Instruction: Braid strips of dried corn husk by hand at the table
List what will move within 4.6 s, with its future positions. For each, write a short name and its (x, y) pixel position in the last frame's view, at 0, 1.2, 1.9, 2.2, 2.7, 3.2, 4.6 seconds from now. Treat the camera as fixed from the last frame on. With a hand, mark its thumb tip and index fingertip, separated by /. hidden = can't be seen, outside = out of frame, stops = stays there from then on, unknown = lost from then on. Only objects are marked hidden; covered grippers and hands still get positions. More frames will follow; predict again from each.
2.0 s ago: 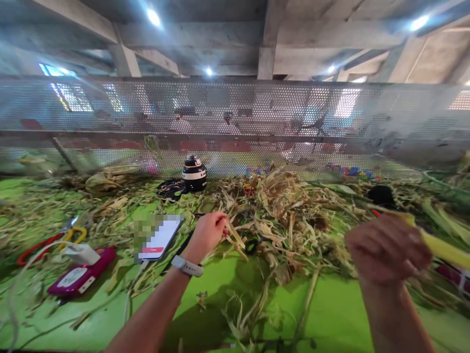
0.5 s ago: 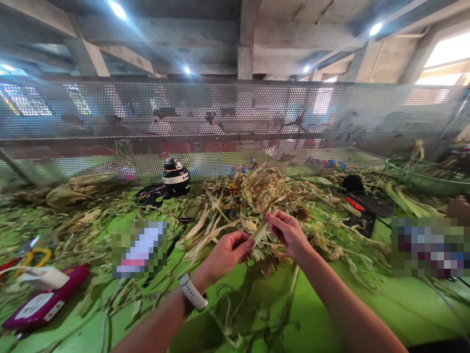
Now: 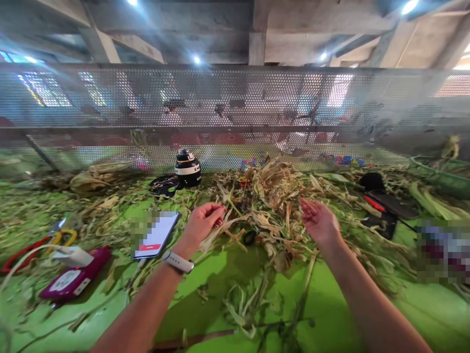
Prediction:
pale corn husk strip: (227, 213) (237, 221) (225, 210) (225, 213) (226, 216) (227, 216) (248, 226)
black-handled scissors: (250, 236) (250, 236) (250, 236) (250, 236) (251, 239) (256, 238) (262, 205)
left hand: (225, 210)/(224, 213) (239, 214)/(236, 215) (228, 206)/(226, 207) (227, 207)/(225, 208) (227, 208)/(226, 209) (229, 209)/(228, 212) (247, 223)/(246, 223)
right hand: (313, 202)/(312, 201) (298, 208)/(295, 206) (298, 244)/(292, 246) (255, 249)/(249, 241) (258, 245)/(252, 239) (263, 242)/(258, 241) (277, 193)/(281, 195)

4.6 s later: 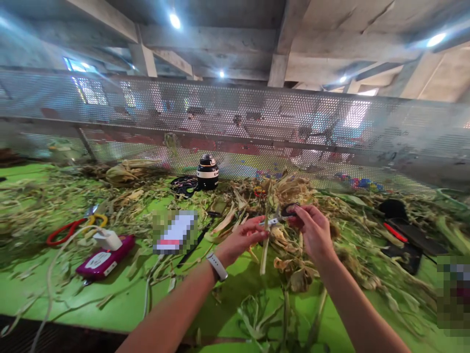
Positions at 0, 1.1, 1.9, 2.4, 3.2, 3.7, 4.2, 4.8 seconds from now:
pale corn husk strip: (266, 235) (263, 238) (257, 221) (250, 209) (256, 217) (256, 215) (252, 211) (239, 214)
black-handled scissors: (281, 217) (274, 221) (283, 216) (285, 216) (276, 232) (285, 223) (287, 222) (273, 234)
left hand: (266, 232)/(264, 233) (262, 229)/(260, 230) (258, 222)/(257, 220) (252, 214)/(255, 224) (256, 219)/(257, 224) (253, 222)/(253, 222) (250, 218)/(250, 222) (236, 210)/(230, 207)
right hand: (298, 207)/(300, 210) (272, 233)/(270, 227) (276, 226)/(276, 223) (280, 220)/(281, 222) (269, 237)/(279, 239) (280, 229)/(291, 232) (281, 226)/(294, 230) (265, 239)/(274, 243)

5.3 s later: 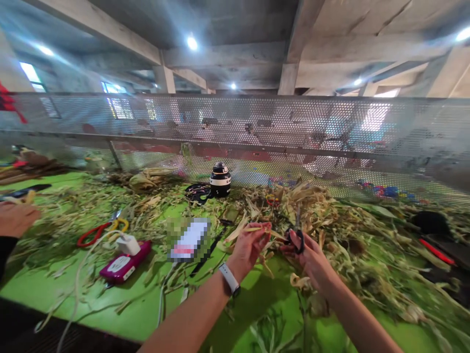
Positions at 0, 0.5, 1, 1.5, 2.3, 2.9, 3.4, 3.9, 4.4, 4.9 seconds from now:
pale corn husk strip: (266, 231) (271, 241) (275, 242) (259, 225) (254, 226) (261, 229) (270, 239) (273, 241) (271, 237) (272, 234)
black-handled scissors: (297, 231) (302, 229) (302, 232) (297, 235) (284, 245) (297, 236) (303, 255) hidden hidden hidden
left hand: (266, 231)/(259, 230) (278, 240)/(276, 238) (277, 239)/(275, 236) (263, 226)/(259, 222) (264, 225)/(258, 219) (267, 229)/(262, 224) (277, 239)/(275, 246) (277, 237)/(273, 248) (280, 242)/(275, 250) (278, 238)/(273, 248)
right hand: (292, 234)/(290, 238) (291, 236)/(291, 234) (296, 241)/(292, 234) (287, 239)/(289, 241) (273, 249)/(284, 255) (295, 245)/(306, 249) (305, 254)/(313, 258) (279, 255)/(285, 262) (276, 252)/(280, 256) (277, 251)/(279, 255)

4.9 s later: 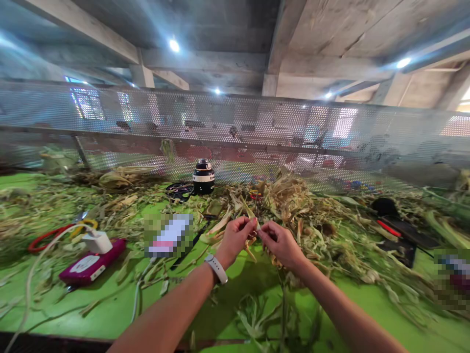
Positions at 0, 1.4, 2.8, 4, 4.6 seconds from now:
left hand: (259, 221)/(255, 231) (259, 225)/(252, 231) (269, 236)/(266, 238) (263, 231)/(261, 230) (262, 230)/(258, 227)
right hand: (258, 233)/(261, 237) (259, 236)/(263, 234) (268, 233)/(264, 222) (265, 229)/(265, 225) (269, 227)/(265, 222)

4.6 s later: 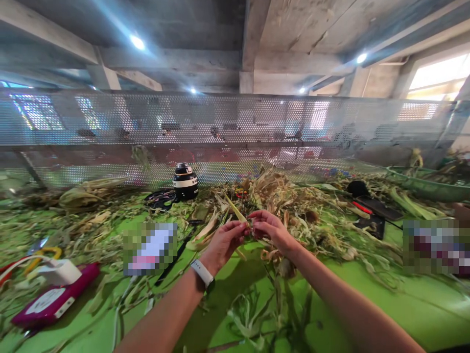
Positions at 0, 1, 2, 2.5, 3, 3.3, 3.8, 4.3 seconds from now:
pale corn husk strip: (240, 216) (241, 213) (245, 213) (248, 212) (249, 211) (247, 212) (248, 213) (243, 213)
left hand: (248, 227)/(244, 225) (248, 228)/(245, 225) (249, 228)/(247, 225) (251, 227)/(250, 223) (252, 226)/(253, 223) (253, 226)/(254, 225) (252, 226)/(251, 224) (246, 224)/(244, 225)

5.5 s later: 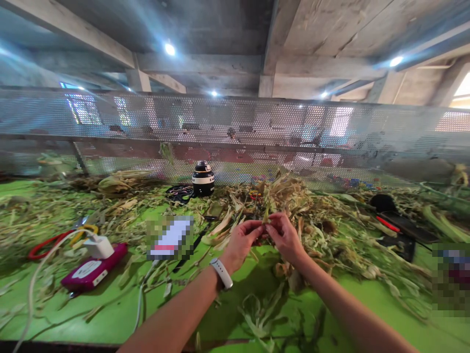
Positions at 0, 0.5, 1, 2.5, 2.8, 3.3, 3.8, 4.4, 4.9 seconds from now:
right hand: (268, 226)/(269, 220) (266, 226)/(265, 227) (267, 225)/(268, 227) (265, 228)/(262, 228) (267, 227)/(265, 230) (267, 228)/(268, 221) (270, 223)/(272, 217) (268, 224)/(269, 231) (267, 225)/(266, 230)

